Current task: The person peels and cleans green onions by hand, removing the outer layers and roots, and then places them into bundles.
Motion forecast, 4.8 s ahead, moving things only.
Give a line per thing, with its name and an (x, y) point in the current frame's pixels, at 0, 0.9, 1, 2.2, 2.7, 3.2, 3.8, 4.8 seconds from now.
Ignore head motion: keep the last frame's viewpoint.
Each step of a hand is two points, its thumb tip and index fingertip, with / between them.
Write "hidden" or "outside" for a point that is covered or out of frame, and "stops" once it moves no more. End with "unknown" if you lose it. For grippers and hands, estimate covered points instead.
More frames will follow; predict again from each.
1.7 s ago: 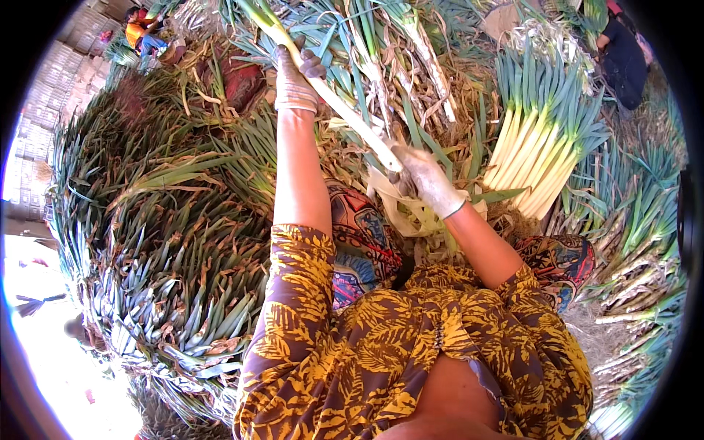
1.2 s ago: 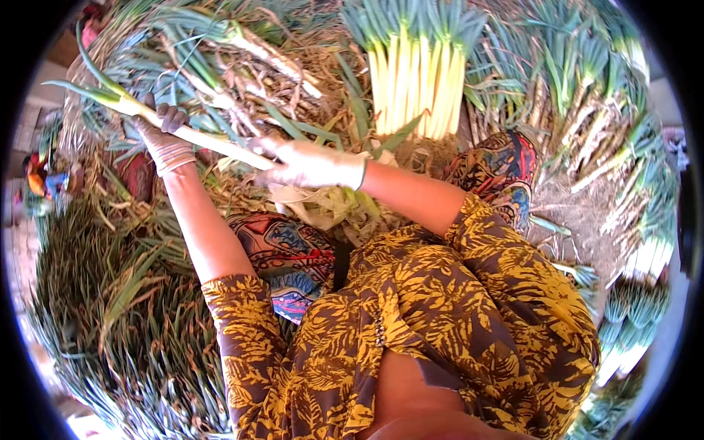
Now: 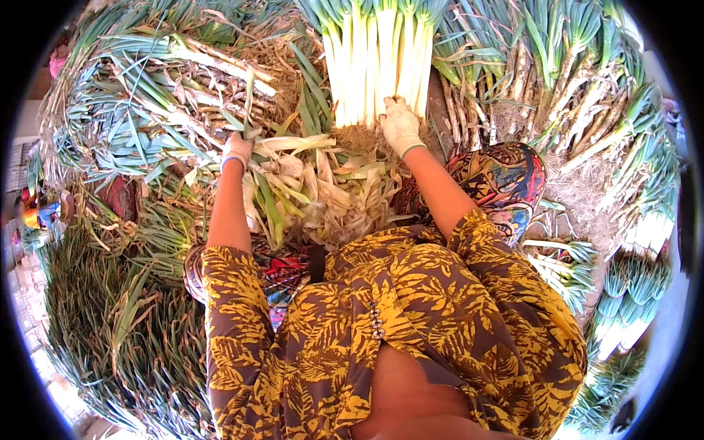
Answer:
green onion: (176, 113) (180, 117) (193, 102) (165, 123) (133, 160) (123, 136) (140, 162) (143, 178)
left hand: (255, 139)/(245, 138) (145, 138)/(125, 135) (156, 128)/(141, 120) (145, 114)/(151, 100) (108, 154)/(119, 139) (138, 124)/(146, 118) (115, 153)/(125, 126) (97, 198)/(102, 187)
right hand: (384, 113)/(392, 95) (252, 131)/(249, 124) (236, 132)/(237, 122) (161, 111)/(168, 86) (299, 164)/(302, 154) (252, 136)/(245, 131) (271, 173)/(268, 166) (341, 143)/(339, 134)

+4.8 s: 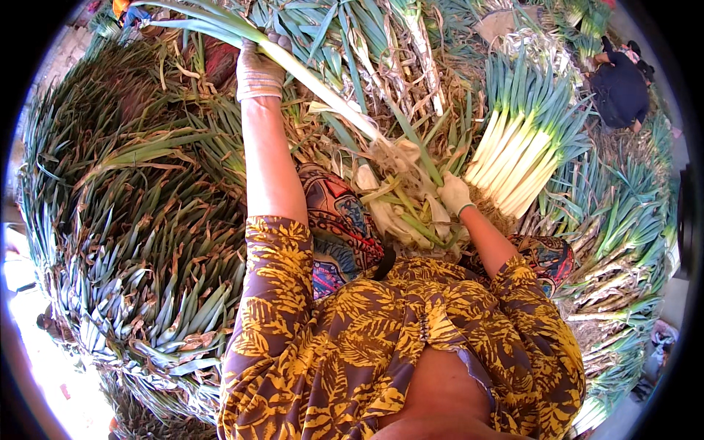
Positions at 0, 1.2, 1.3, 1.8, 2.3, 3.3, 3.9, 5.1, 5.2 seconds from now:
green onion: (292, 66) (336, 70) (333, 78) (313, 79) (311, 73) (318, 70) (310, 64) (519, 122) (514, 145)
left hand: (246, 35)/(263, 33) (303, 10)/(316, 15) (277, 14)/(299, 17) (252, 28)/(271, 32) (276, 32)/(290, 36) (281, 13)/(296, 8) (276, 12)/(288, 21) (531, 110)/(524, 106) (507, 131)/(499, 124)
right hand: (440, 184)/(442, 176) (375, 137)/(367, 140) (383, 158)/(379, 164) (403, 158)/(383, 152) (387, 161)/(378, 147) (365, 115)/(355, 117) (385, 136)/(384, 140) (481, 179)/(491, 176) (474, 184)/(482, 183)

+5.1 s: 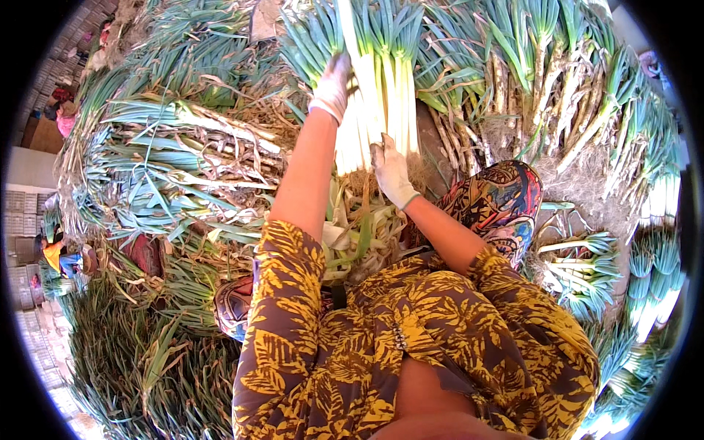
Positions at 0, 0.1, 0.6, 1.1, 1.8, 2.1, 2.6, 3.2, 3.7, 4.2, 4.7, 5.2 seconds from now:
green onion: (359, 71) (379, 90) (356, 92) (360, 107) hidden hidden hidden hidden hidden hidden hidden hidden
left hand: (348, 56)/(347, 57) (356, 91)/(349, 89) (348, 137)/(333, 131) (367, 145)/(338, 125) (359, 151)/(333, 134) (313, 176)/(300, 177) (341, 234)/(327, 234) (199, 277)/(207, 273) (253, 283)/(253, 281) (281, 219)/(285, 214) (303, 207)/(293, 193) (326, 219)/(321, 209)
right hand: (376, 149)/(384, 137) (380, 154)/(388, 145) (363, 155)/(368, 154) (375, 212)/(379, 212) (355, 211)/(359, 206) (349, 241)/(354, 235) (342, 229)/(347, 226) (342, 237)/(346, 232) (353, 236)/(352, 229) (343, 179)/(351, 169) (333, 220)/(332, 217) (269, 176)/(264, 162)

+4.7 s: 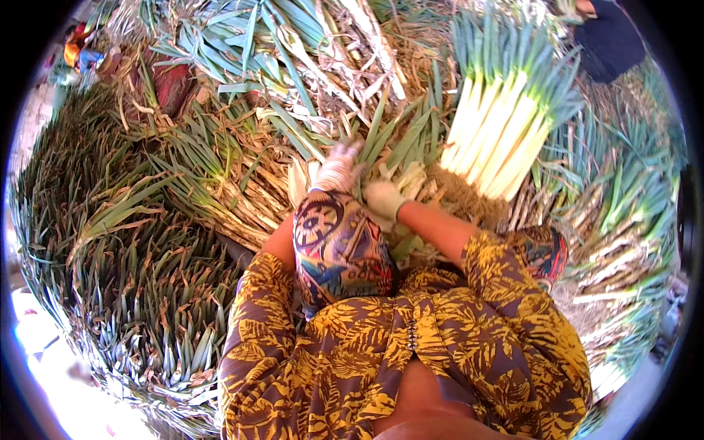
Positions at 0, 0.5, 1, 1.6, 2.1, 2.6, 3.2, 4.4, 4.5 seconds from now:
thin green onion: (308, 64) (307, 62) (343, 83) (343, 78) (263, 110) (243, 190) (223, 191) hidden hidden
thick green onion: (371, 33) (371, 33) (371, 33) (371, 33) (371, 33) (371, 33) (371, 33) (434, 73) (429, 70)
left hand: (360, 165)/(358, 145) (368, 189)/(368, 176) (353, 173)/(359, 162) (306, 29)/(325, 33) (220, 87)/(217, 80) (257, 201)/(234, 200) (359, 180)/(326, 170) (440, 22)/(445, 21) (434, 21)/(440, 21)
right hand: (375, 196)/(374, 192) (345, 111)/(350, 95) (379, 116)/(367, 126) (417, 201)/(405, 188) (369, 146)/(365, 121) (379, 168)/(377, 162) (379, 130)/(382, 115) (457, 227)/(467, 212) (457, 213)/(464, 199)

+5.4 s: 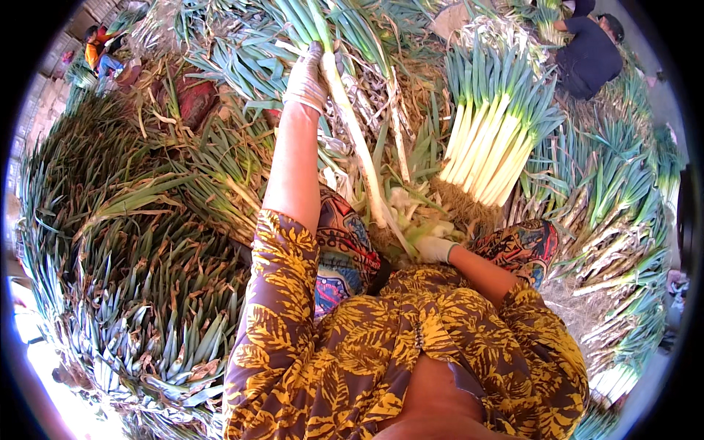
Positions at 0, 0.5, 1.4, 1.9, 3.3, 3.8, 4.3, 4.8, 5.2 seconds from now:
thick green onion: (341, 99) (372, 72) (353, 84) (303, 88) (515, 116) (493, 141) (486, 146) hidden hidden
green onion: (393, 104) (393, 104) (393, 104) (393, 104) (393, 104) (393, 104) (393, 104) (420, 89) (408, 77)
left hand: (313, 44)/(328, 43) (358, 66)/(364, 70) (337, 41)/(353, 48) (275, 50)/(290, 52) (283, 55)/(296, 58) (300, 52)/(309, 57) (304, 56)/(304, 62) (342, 78)/(333, 78) (363, 70)/(369, 79)
right hand: (411, 244)/(407, 227) (408, 156)/(398, 162) (377, 124)/(370, 117) (417, 249)/(418, 243) (505, 141)/(506, 136) (473, 181)/(474, 185) (442, 219)/(448, 221) (390, 156)/(395, 155) (403, 191)/(398, 188)

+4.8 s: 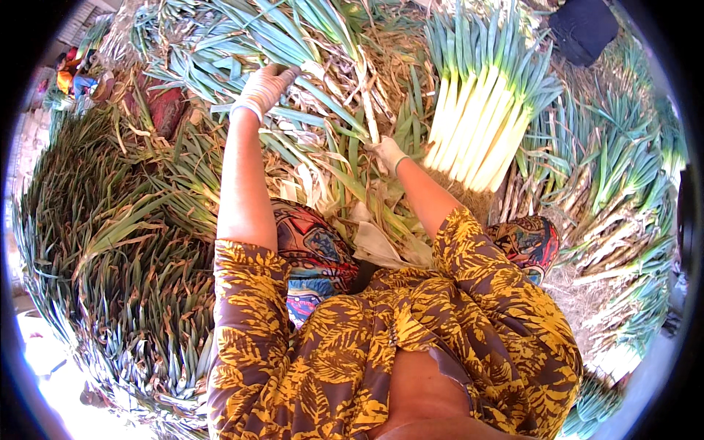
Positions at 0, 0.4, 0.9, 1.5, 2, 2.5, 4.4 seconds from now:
green onion: (364, 82) (335, 91) (328, 95) (315, 106) (284, 103) (306, 51) (277, 100)
left hand: (296, 74)/(289, 75) (316, 63)/(326, 69) (300, 44)/(310, 37) (289, 41)/(282, 34) (235, 48)/(239, 47) (323, 67)/(323, 71) (210, 63)/(233, 55)
right hand: (367, 143)/(373, 141) (370, 192)/(367, 187) (312, 66)/(333, 48) (326, 95)/(333, 95) (399, 224)/(393, 201) (362, 124)/(357, 122) (397, 167)/(408, 163)

